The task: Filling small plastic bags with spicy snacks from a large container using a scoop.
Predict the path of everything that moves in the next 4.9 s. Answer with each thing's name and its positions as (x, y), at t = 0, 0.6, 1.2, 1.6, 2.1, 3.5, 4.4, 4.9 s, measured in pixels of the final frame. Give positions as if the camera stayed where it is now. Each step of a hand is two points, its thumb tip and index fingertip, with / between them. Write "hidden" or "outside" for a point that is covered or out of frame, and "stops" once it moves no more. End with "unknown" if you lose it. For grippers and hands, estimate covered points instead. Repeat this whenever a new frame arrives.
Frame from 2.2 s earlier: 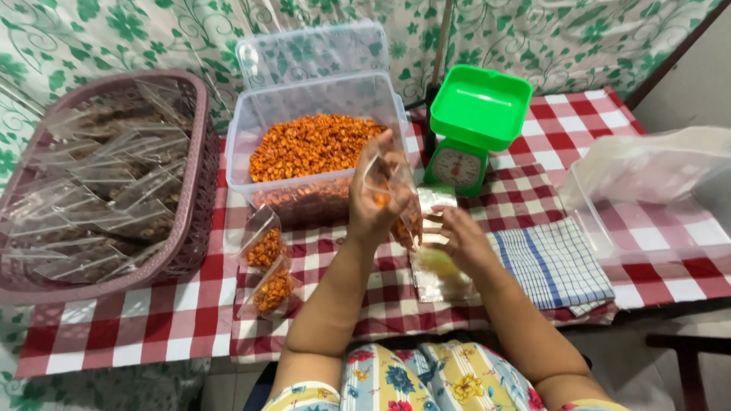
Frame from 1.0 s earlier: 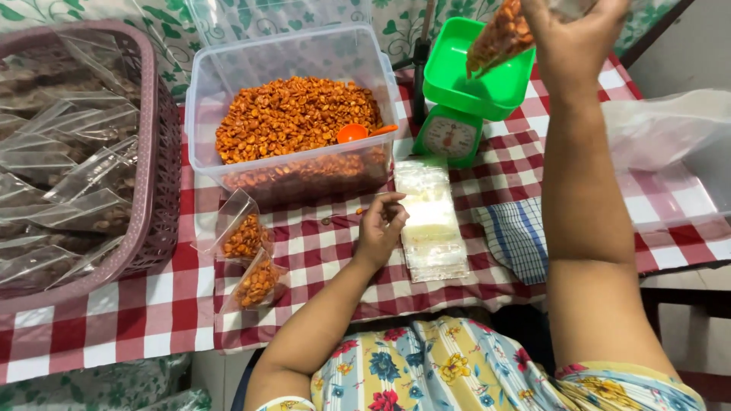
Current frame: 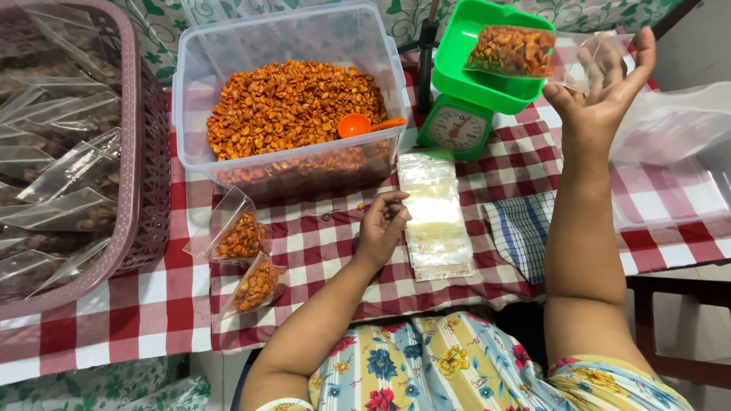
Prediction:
small clear zip bag of orange snacks: (530, 55) (526, 56) outside (411, 190) (370, 204) (379, 205) (347, 125) (327, 117)
orange plastic scoop: (364, 126) (364, 126) (364, 126) (364, 126) (364, 126) (332, 112) (371, 18) (334, 96)
left hand: (405, 213)/(406, 197) (405, 211)/(406, 197) (409, 213)/(409, 197) (407, 237)/(356, 179) (401, 212)/(359, 175) (400, 218)/(359, 175) (387, 122)/(325, 104) (350, 122)/(307, 103)
right hand: (548, 81)/(645, 36) (521, 94)/(638, 42) outside (412, 195)/(401, 125) (414, 140)/(438, 81) (341, 72)/(342, 79) outside (345, 172)/(333, 176)

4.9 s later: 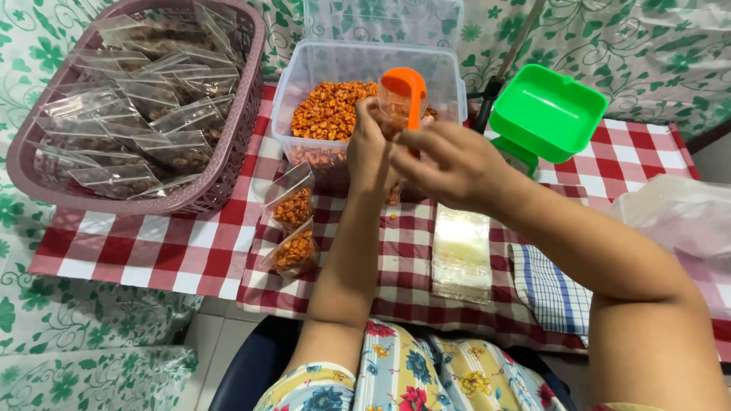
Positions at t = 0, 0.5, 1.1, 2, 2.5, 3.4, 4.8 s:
small clear zip bag of orange snacks: (393, 123) (397, 199) (396, 200) (399, 152) (396, 166) (573, 64) (561, 88)
orange plastic scoop: (411, 97) (404, 100) (410, 121) (419, 106) (506, 87) (524, 223) (522, 230)
left hand: (411, 129)/(382, 107) (419, 202)/(390, 176) (414, 201)/(388, 174) (427, 152)/(391, 127) (423, 164)/(397, 136) (623, 46)/(591, 24) (525, 154)/(498, 91)
right hand: (403, 155)/(394, 154) (400, 101)/(397, 101) (436, 82)/(430, 82) (427, 162)/(414, 157) (591, 127)/(588, 127) (576, 199)/(562, 199) (576, 205)/(562, 205)

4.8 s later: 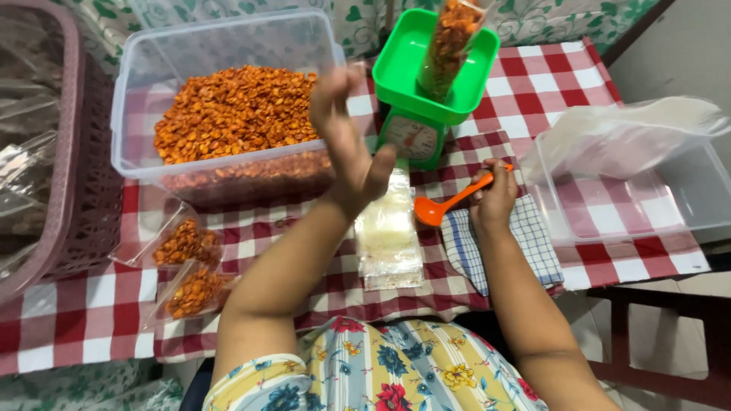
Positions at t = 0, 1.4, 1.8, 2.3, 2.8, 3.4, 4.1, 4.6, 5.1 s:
left hand: (399, 150)/(348, 78) (332, 196)/(337, 199) (331, 196)/(337, 198) (328, 194)/(333, 196) (327, 192)/(331, 194) (328, 194)/(331, 194) (328, 192)/(331, 192) (329, 194)/(333, 194) (360, 199)/(356, 196)

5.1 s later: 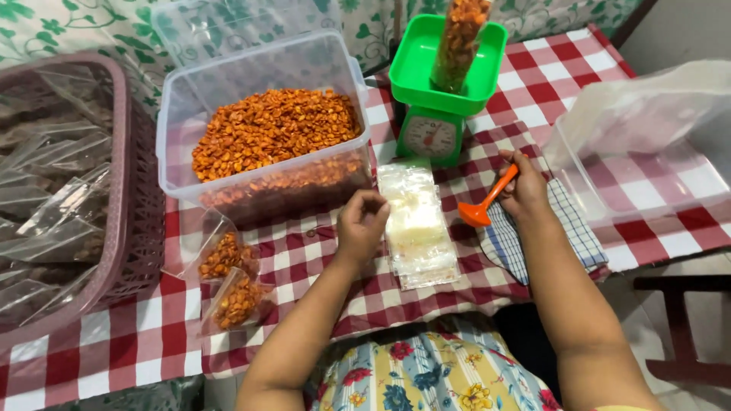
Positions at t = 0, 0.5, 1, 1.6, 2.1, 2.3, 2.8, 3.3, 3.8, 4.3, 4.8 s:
small clear zip bag of orange snacks: (460, 41) (462, 31) (459, 23) (381, 216) (351, 242) (357, 243) (359, 240) (352, 242) (347, 241) stops
orange plastic scoop: (489, 199) (485, 197) (482, 195) (475, 186) (332, 108) (326, 142) (316, 150) stops
left hand: (388, 202)/(384, 199) (479, 33)/outside (485, 17)/outside (395, 212)/(383, 167) (345, 259)/(349, 216) (347, 264)/(341, 224) (339, 249)/(340, 213) (327, 238)/(335, 214) (319, 221)/(326, 221) (322, 223)/(330, 223) (328, 221)/(330, 221)
right hand: (519, 151)/(504, 152) (514, 149)/(500, 151) (512, 148)/(497, 151) (511, 150)/(499, 150) (356, 142)/(347, 130) (328, 138)/(324, 139) (317, 164)/(318, 149) (339, 257)/(332, 186) (324, 223)/(322, 210) (336, 226)/(334, 202) (329, 224)/(326, 200)

